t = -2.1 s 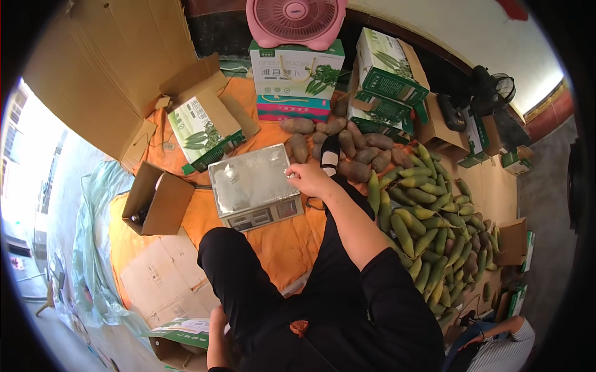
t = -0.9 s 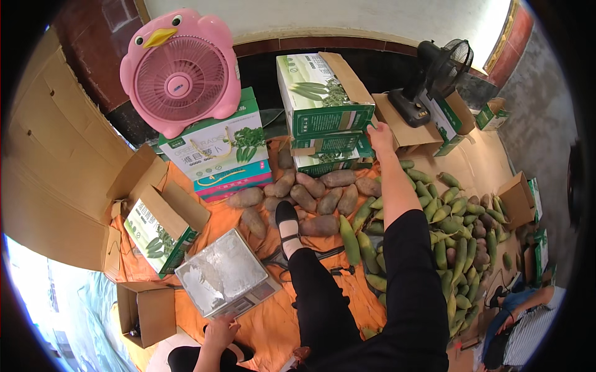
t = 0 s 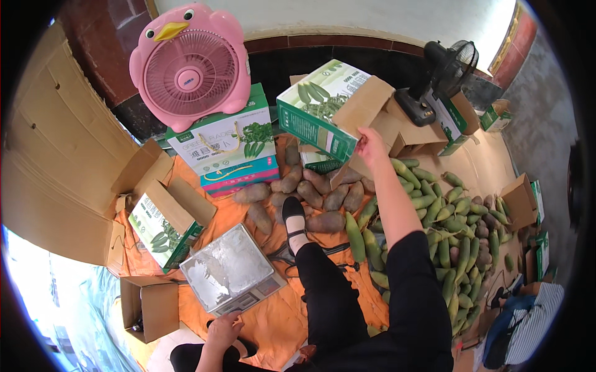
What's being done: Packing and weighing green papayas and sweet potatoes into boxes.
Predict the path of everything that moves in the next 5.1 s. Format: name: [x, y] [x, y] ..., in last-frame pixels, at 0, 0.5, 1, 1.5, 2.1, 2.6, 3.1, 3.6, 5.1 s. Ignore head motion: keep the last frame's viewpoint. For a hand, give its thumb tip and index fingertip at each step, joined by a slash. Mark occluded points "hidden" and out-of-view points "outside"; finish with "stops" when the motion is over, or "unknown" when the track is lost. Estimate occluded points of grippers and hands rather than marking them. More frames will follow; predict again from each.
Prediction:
green and white cardboard produce box: [335, 112] [356, 174] [297, 252] [216, 309] [220, 295] [220, 283] [221, 282] [221, 284] [198, 294]
long green papaya: hidden hidden hidden hidden hidden [443, 291] [443, 291] [443, 291] [200, 300]
left hand: [243, 327]/[239, 315] [236, 331]/[233, 318] [231, 335]/[228, 321] [209, 327]/[200, 312] [213, 323]/[211, 312] [206, 316]/[203, 311] stops
right hand: [360, 127]/[359, 133] [366, 168]/[364, 164] [328, 252]/[331, 238] [252, 289]/[252, 284] [363, 252]/[362, 247] [392, 306]/[392, 308] [420, 317]/[427, 314] [421, 317]/[422, 320] [208, 282]/[212, 278]

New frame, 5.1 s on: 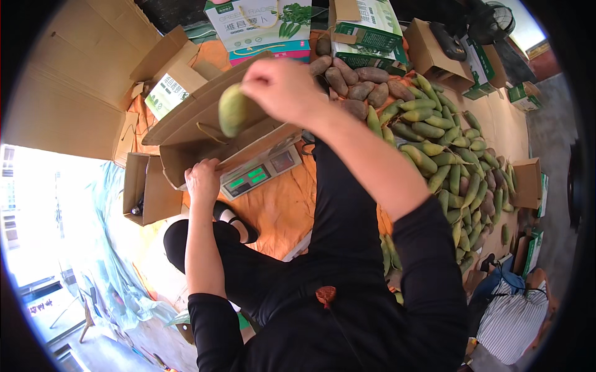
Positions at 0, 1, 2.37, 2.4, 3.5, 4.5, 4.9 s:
green and white cardboard produce box: [223, 126] [231, 122] [241, 117] [238, 118] [223, 129] [222, 127] [228, 127]
long green papaya: [232, 110] hidden hidden hidden [265, 127] hidden hidden
left hand: [219, 170]/[218, 165] [213, 168]/[210, 156] [219, 168]/[215, 159] [221, 167]/[217, 158] [224, 170]/[222, 166] [207, 173]/[204, 165] [212, 170]/[208, 163]
right hand: [247, 88]/[251, 90] [427, 185]/[425, 188] [445, 228]/[441, 231] [448, 226]/[444, 228] [244, 66]/[244, 83] [411, 246]/[410, 249] [428, 241]/[434, 238]

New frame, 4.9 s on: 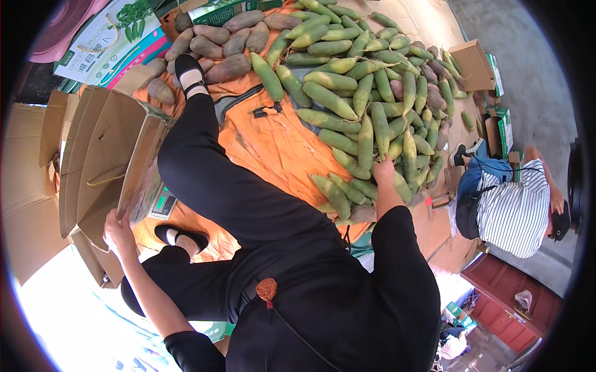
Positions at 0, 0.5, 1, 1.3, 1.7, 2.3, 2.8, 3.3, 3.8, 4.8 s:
green and white cardboard produce box: [114, 167] [116, 160] [116, 161] [114, 162] [113, 169] [111, 165] [114, 156] [107, 163] [109, 164] [102, 172]
long green papaya: [380, 129] [381, 129] [356, 148] [285, 77] [82, 146] [134, 165] stops
plump green papaya: [332, 195] [332, 195] [332, 195] [332, 195] [332, 195] [332, 195] [332, 195] [329, 194] [329, 190] [116, 94]
left hand: [123, 215]/[118, 211] [127, 214]/[121, 209] [132, 213]/[127, 209] [134, 211]/[131, 209] [133, 207]/[130, 207] [130, 213]/[124, 210] [127, 210]/[116, 197] [126, 214]/[111, 206] [132, 213]/[121, 205] [125, 218]/[116, 210]
right hand: [379, 162]/[385, 156] [385, 156]/[382, 165] [387, 106]/[380, 120] [357, 60]/[352, 85] unknown

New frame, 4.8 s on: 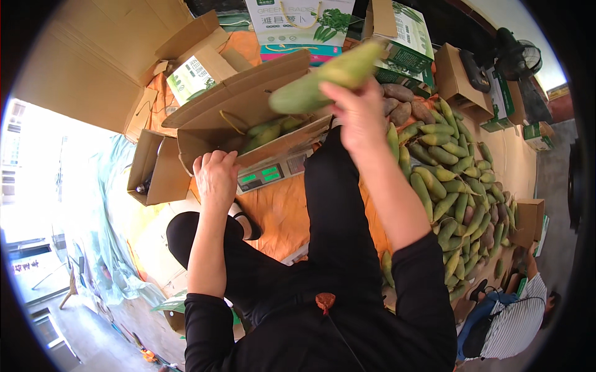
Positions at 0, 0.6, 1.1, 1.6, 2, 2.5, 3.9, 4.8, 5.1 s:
green and white cardboard produce box: [250, 116] [250, 116] [261, 113] [255, 113] [260, 114] [255, 115] [249, 116] [250, 120] [252, 121]
plump green papaya: [326, 79] [250, 131] stops
tapered green papaya: hidden hidden hidden hidden hidden hidden [335, 64] [265, 137] [265, 137]
left hand: [237, 167]/[235, 154] [225, 163]/[226, 156] [230, 159]/[227, 146] [224, 158]/[220, 147] [232, 157]/[227, 146] [231, 157]/[225, 147] [236, 155]/[235, 151] [231, 158]/[228, 150] [232, 159]/[229, 151]
right hand: [328, 89]/[344, 68] [263, 111]/[275, 93] [409, 219]/[410, 218] [414, 230]/[416, 225] [421, 229]/[421, 224] [433, 226]/[436, 222] outside [384, 101]/[376, 95] [387, 197]/[386, 195]

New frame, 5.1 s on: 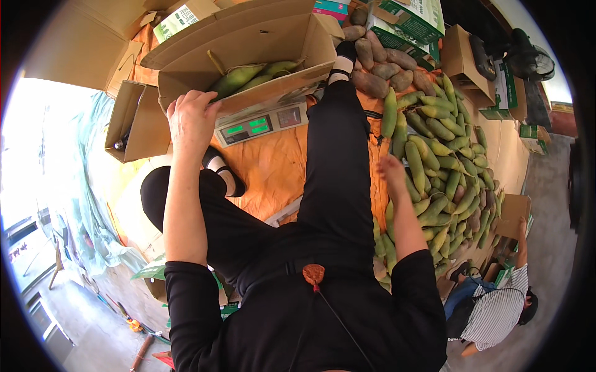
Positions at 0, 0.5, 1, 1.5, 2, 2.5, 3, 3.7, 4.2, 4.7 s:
slender green papaya: [429, 211] [429, 211] [429, 211] [429, 211] [427, 210] [436, 187] [380, 2] [237, 89] [237, 89] hidden
left hand: [217, 104]/[214, 96] [205, 106]/[203, 97] [201, 101]/[201, 92] [197, 102]/[196, 94] [210, 103]/[207, 95] [213, 103]/[210, 97] [216, 98]/[213, 92] [224, 93]/[218, 85] [255, 96]/[241, 69] [267, 93]/[255, 62]
right hand: [381, 161]/[379, 158] [364, 197]/[363, 197] [395, 226]/[394, 225] [398, 236]/[411, 231] [408, 229]/[403, 233] [454, 184]/[450, 191] [486, 35]/[475, 56] [344, 49]/[338, 48] stops

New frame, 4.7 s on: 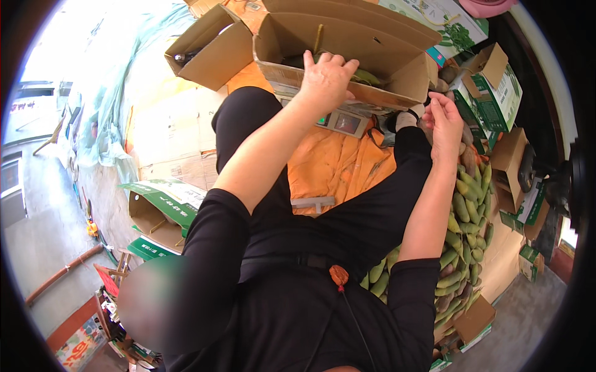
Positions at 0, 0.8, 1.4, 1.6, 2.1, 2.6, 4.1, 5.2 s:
green and white cardboard produce box: [345, 58] [348, 47] [351, 48] [357, 47] [356, 57] [355, 55] [338, 48] [327, 60]
green and white produce box with green flaps: [163, 212] [163, 212] [168, 217] [168, 215] [170, 218] [172, 215] [178, 217] [178, 217]
left hand: [351, 94]/[356, 61] [225, 108]/[207, 93] [230, 193]/[220, 188] [222, 181]/[216, 177] [200, 186]/[194, 180] [199, 189]/[192, 185] [328, 88]/[327, 89] [298, 97]/[302, 92]
right hand: [434, 101]/[431, 96] [427, 87]/[422, 81] [426, 93]/[423, 89] [432, 96]/[427, 92] [425, 98]/[421, 96] [416, 97]/[413, 94] [430, 92]/[428, 87] [418, 186]/[416, 186]

